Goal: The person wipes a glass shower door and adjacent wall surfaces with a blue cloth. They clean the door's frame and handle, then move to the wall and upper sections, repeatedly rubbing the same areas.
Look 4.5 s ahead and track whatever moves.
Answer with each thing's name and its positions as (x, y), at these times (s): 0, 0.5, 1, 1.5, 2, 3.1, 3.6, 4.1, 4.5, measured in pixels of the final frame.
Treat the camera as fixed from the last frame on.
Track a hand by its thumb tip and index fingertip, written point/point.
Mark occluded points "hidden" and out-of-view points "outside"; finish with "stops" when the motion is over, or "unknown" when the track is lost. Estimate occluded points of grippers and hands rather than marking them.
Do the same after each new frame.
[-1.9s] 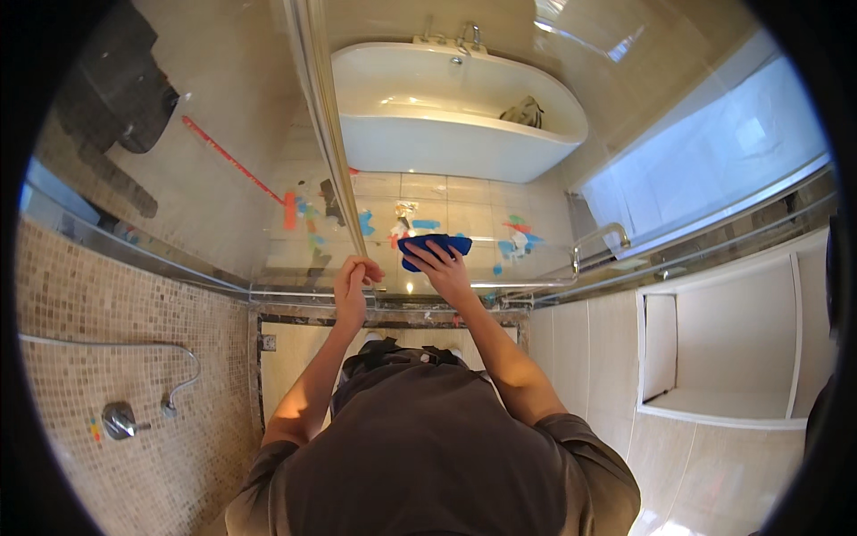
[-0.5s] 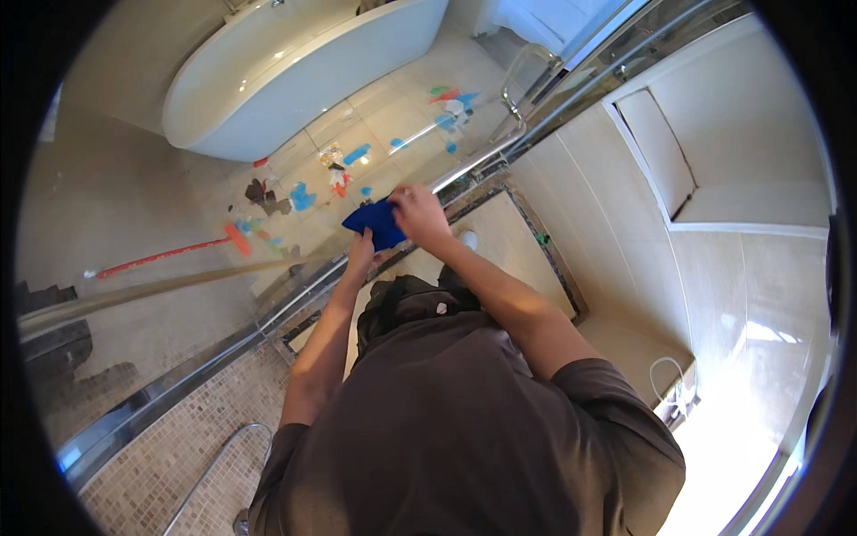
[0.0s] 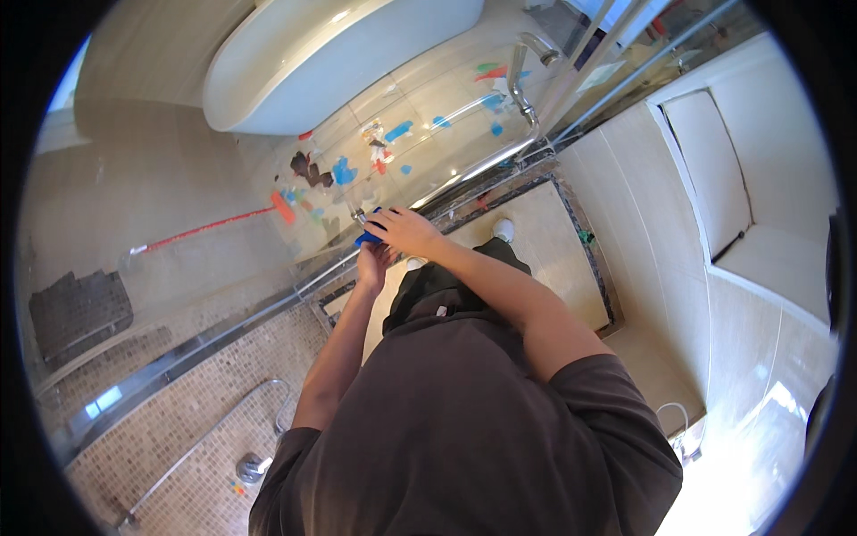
blue cloth: (371, 234) (489, 172) (483, 171) (379, 230) (398, 219) (516, 152) (406, 224) (440, 229) (539, 183)
left hand: (371, 238)/(387, 235) (376, 222)/(387, 226) (367, 224)/(376, 228) (362, 225)/(377, 224) (377, 209)/(383, 214) (375, 221)/(378, 226) (379, 247)/(398, 241) (431, 220)/(441, 216) (529, 171)/(519, 166)
right hand: (387, 240)/(369, 226) (503, 166)/(490, 141) (490, 190)/(481, 155) (391, 240)/(379, 216) (412, 236)/(400, 225) (521, 163)/(515, 150) (420, 230)/(403, 213) (441, 225)/(447, 208) (542, 182)/(547, 158)

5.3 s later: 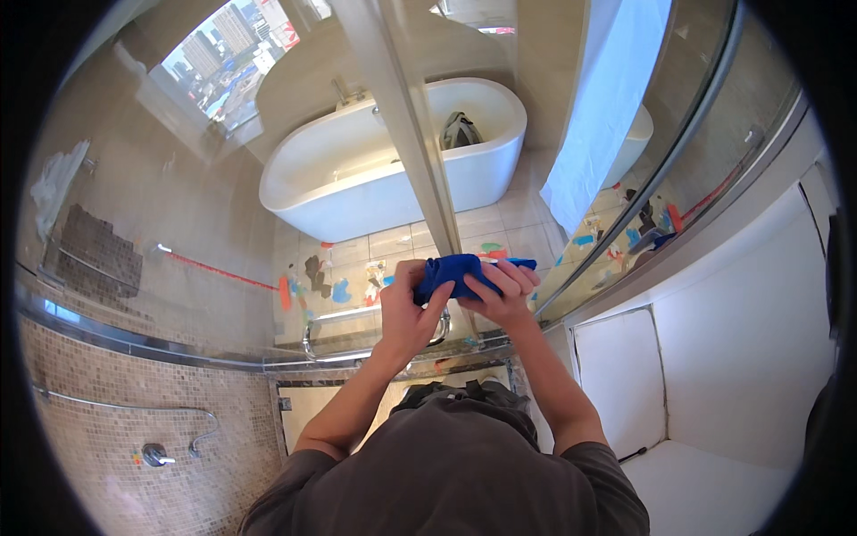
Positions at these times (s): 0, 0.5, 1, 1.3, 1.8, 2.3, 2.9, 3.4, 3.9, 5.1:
blue cloth: (458, 276) (501, 212) (507, 107) (488, 239) (524, 238) (566, 225) (554, 242) (557, 219) (574, 193) (523, 233)
left hand: (447, 283)/(425, 268) (450, 285)/(441, 236) (452, 287)/(440, 229) (448, 273)/(438, 236) (447, 265)/(428, 232) (446, 277)/(435, 237) (449, 286)/(437, 241) (444, 287)/(432, 243) (444, 291)/(432, 243) (454, 297)/(435, 244)
right hand: (457, 290)/(458, 278) (480, 243)/(487, 233) (460, 157)/(510, 136) (464, 248)/(477, 254) (500, 252)/(514, 245) (551, 230)/(560, 234) (538, 253)/(552, 247) (535, 238)/(538, 219) (549, 217)/(556, 188) (504, 248)/(489, 233)

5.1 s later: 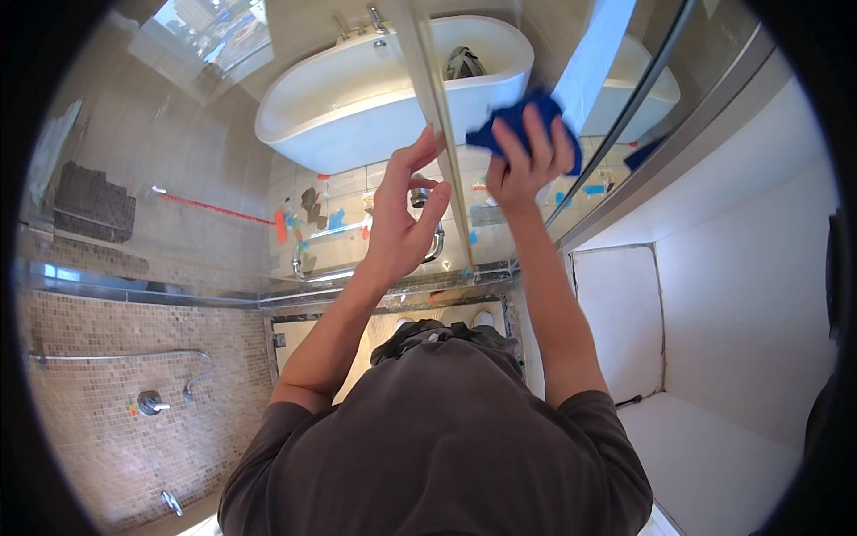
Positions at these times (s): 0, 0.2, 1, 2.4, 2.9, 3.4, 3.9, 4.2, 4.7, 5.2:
blue cloth: (525, 131) (505, 162) (501, 117) (527, 199) (544, 204) (530, 230) (503, 215) (546, 123) (506, 94) (510, 210)
left hand: (449, 187)/(431, 130) (449, 185)/(434, 130) (425, 190)/(429, 149) (444, 214)/(453, 185) (445, 213)/(449, 190) (443, 217)/(445, 190) (451, 226)/(462, 188) (451, 224)/(464, 189) (416, 245)/(421, 228) (414, 268)/(409, 248)
right hand: (504, 147)/(488, 127) (484, 168)/(464, 155) (472, 139)/(446, 128) (536, 198)/(550, 200) (534, 202)/(559, 197) (521, 226)/(535, 231) (517, 214)/(520, 217) (554, 116)/(594, 110) (477, 117)/(466, 88) (502, 223)/(495, 210)

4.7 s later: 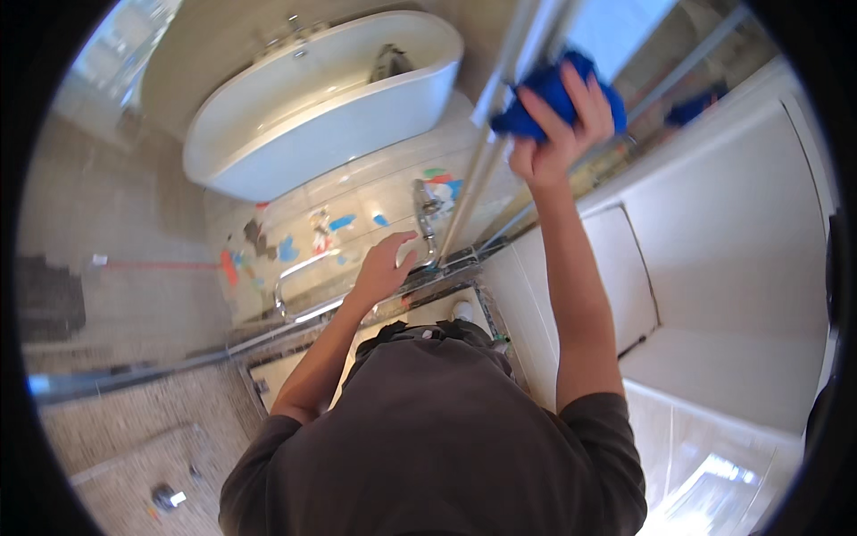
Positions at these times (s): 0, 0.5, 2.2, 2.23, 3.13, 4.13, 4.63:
blue cloth: (556, 99) (503, 200) (445, 278) (446, 276) (333, 113) (273, 91) (296, 80)
glass shower door with chrome handle: (328, 257) (328, 257) (261, 196) (262, 195) (223, 185) (217, 236) (210, 204)
left hand: (415, 255)/(414, 235) (404, 278)/(392, 259) (320, 183)/(311, 185) (318, 182)/(309, 185) (292, 182)/(286, 193) (322, 174)/(306, 188) (330, 129)/(316, 168)
right hand: (520, 120)/(518, 92) (495, 214)/(491, 203) (449, 281)/(442, 263) (448, 279)/(442, 262) (332, 114)/(331, 108) (265, 94)/(262, 101) (294, 93)/(293, 92)

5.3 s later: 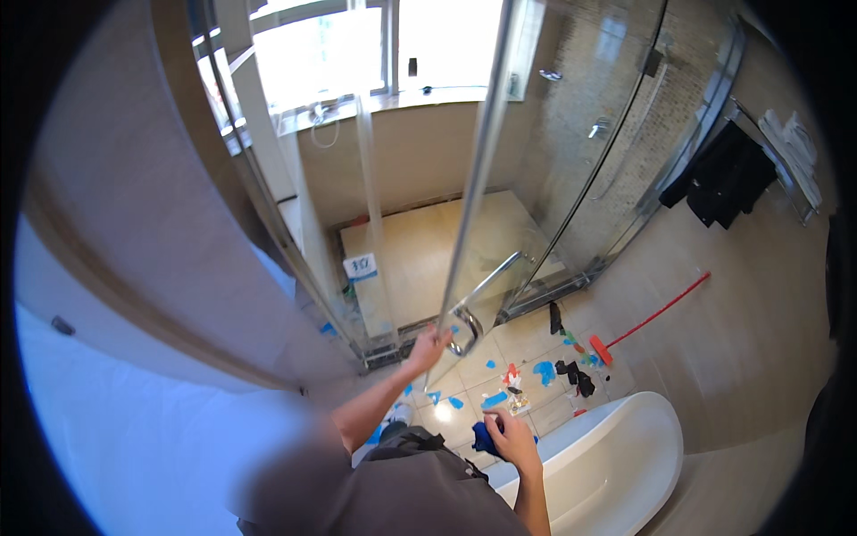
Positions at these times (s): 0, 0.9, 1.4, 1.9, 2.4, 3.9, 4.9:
blue cloth: (490, 437) (479, 384) (474, 364) (490, 373) (360, 347) (183, 262) (116, 234)
glass shower door with chrome handle: (516, 248) (477, 246) (469, 231) (459, 222) stops
left hand: (451, 334)/(447, 335) (422, 361)/(418, 351) (438, 295)/(436, 289) (428, 357)/(419, 352) (353, 342)/(342, 343) (168, 239)/(151, 234) (129, 230)/(102, 222)
right hand: (487, 418)/(488, 412) (538, 474)/(536, 483) (474, 345)/(475, 349) (486, 351)/(475, 360) (362, 330)/(350, 334) (181, 248)/(168, 230) (165, 181)/(143, 170)

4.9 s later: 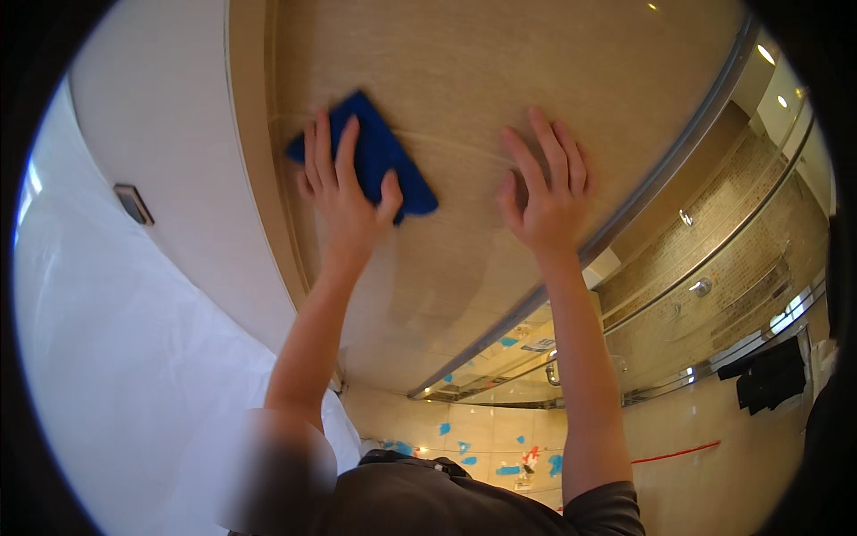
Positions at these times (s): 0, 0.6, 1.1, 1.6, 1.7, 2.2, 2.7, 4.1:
blue cloth: (367, 155) (351, 121) (380, 180) (363, 227) (359, 197) (383, 201) (347, 156) (334, 214)
left hand: (390, 167)/(354, 120) (356, 123)/(336, 72) (375, 192)/(380, 144) (368, 233)/(348, 195) (361, 204)/(341, 161) (395, 213)/(379, 172) (361, 169)/(340, 119) (343, 218)/(318, 184)
right hand: (519, 173)/(509, 137) (523, 188)/(508, 147) (521, 233)/(517, 193) (498, 218)/(498, 179) (501, 218)/(501, 178) (511, 218)/(514, 179) (512, 215)/(517, 179) (510, 211)/(508, 174)

